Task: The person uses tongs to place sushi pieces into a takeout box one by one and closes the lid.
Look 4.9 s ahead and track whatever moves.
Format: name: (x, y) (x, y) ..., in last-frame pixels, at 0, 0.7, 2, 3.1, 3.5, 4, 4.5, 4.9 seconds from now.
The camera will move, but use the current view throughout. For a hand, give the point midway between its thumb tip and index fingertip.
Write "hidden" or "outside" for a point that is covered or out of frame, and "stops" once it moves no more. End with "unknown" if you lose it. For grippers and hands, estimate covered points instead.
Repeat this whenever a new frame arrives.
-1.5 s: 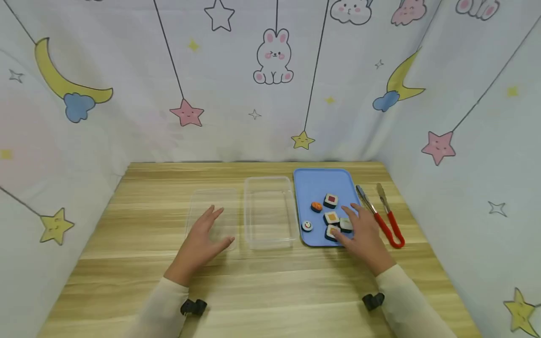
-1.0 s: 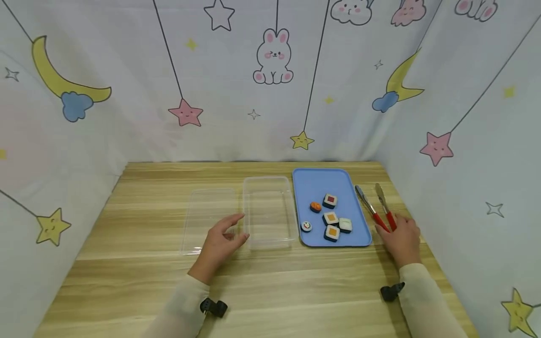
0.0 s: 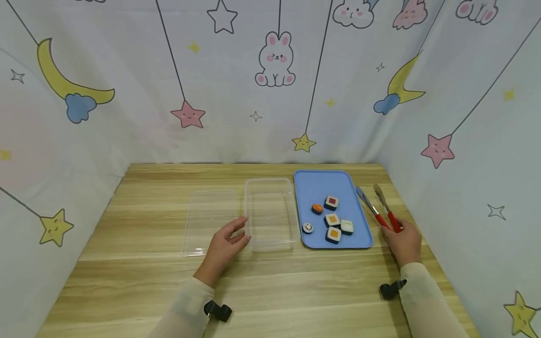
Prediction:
red-handled metal tongs: (381, 214) (348, 215) (344, 205) (282, 195) (277, 196) (280, 193) (323, 190) (353, 207)
orange roe-topped sushi: (317, 208) (317, 208) (314, 196) (254, 195) stops
right hand: (382, 222) (355, 222) (353, 213) (289, 197) (285, 197) (287, 196) (330, 197) (361, 214)

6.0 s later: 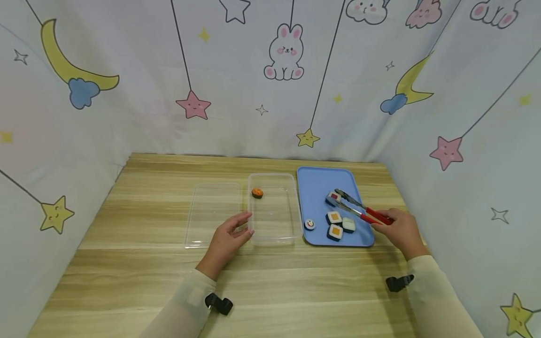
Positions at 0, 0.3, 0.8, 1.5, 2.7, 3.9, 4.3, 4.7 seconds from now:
red-handled metal tongs: (359, 209) (359, 209) (359, 209) (360, 207) (325, 187) (296, 195) stops
square sushi with red center: (333, 198) (331, 197) (332, 198) (332, 194) (292, 176) (270, 194) stops
right hand: (366, 218) (366, 217) (365, 216) (365, 215) (332, 193) (302, 198) stops

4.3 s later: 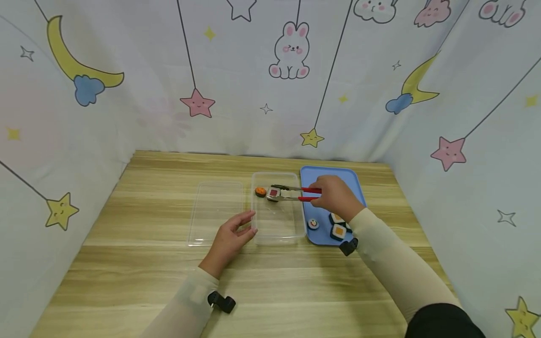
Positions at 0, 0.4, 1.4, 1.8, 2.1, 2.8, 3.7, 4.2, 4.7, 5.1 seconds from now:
red-handled metal tongs: (299, 194) (300, 193) (371, 215) (389, 236) (389, 239) (390, 236) (351, 200) (320, 195) (299, 199) (293, 201)
square sushi with pale center: (352, 226) (352, 226) (352, 226) (352, 226) (353, 225) (354, 220) (313, 189) (282, 190) (264, 202) (260, 205)
right hand: (304, 196) (306, 196) (378, 220) (396, 240) (398, 245) (399, 242) (361, 204) (328, 199) (306, 200) (299, 201)

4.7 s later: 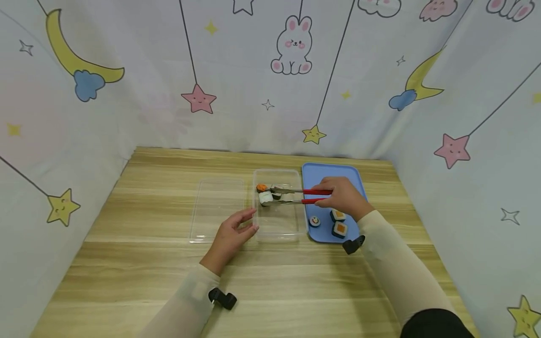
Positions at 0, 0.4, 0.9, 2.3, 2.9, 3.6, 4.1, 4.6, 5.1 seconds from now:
red-handled metal tongs: (300, 196) (294, 198) (295, 198) (371, 223) (371, 224) (369, 217) (360, 200) (323, 198) (308, 199)
square sushi with orange center: (338, 215) (338, 215) (338, 215) (338, 215) (338, 213) (337, 206) (325, 189) (288, 193) (278, 202)
right hand: (308, 198) (300, 198) (301, 199) (378, 227) (377, 228) (377, 222) (367, 205) (330, 200) (314, 202)

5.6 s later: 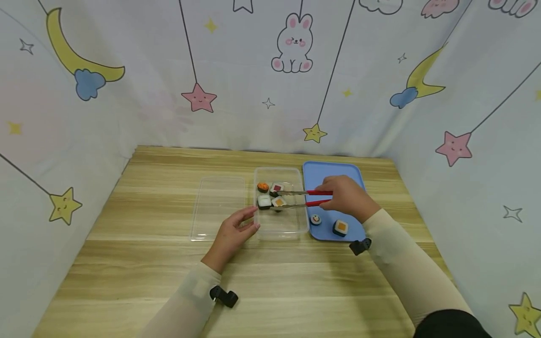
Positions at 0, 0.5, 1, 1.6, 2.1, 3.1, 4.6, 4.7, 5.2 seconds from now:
red-handled metal tongs: (305, 198) (321, 190) (357, 206) (355, 226) (353, 227) (334, 202) (325, 200) (337, 202) (375, 233)
small round white sushi: (315, 220) (315, 220) (315, 220) (315, 220) (315, 219) (293, 195) (262, 215) stops
right hand: (311, 200) (328, 193) (365, 209) (363, 229) (362, 230) (343, 205) (332, 203) (344, 206) (382, 237)

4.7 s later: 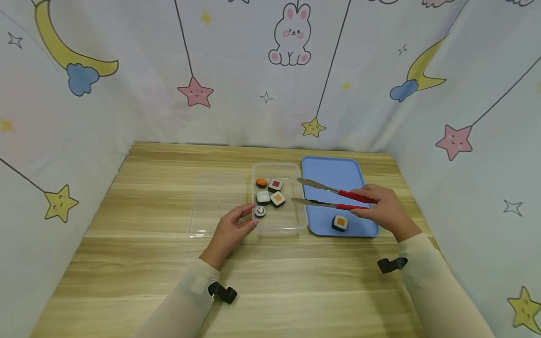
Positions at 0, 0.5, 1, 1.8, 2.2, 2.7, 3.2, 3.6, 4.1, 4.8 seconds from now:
red-handled metal tongs: (336, 198) (374, 229) (376, 235) (360, 204) (323, 199) (307, 201) (304, 203) (309, 201) (375, 190) (390, 209)
square sushi with orange center: (340, 223) (340, 223) (340, 223) (321, 192) (285, 197) (275, 208) (273, 213) stops
right hand: (343, 202) (382, 232) (384, 239) (368, 209) (330, 201) (313, 200) (310, 203) (317, 201) (376, 196) (387, 218)

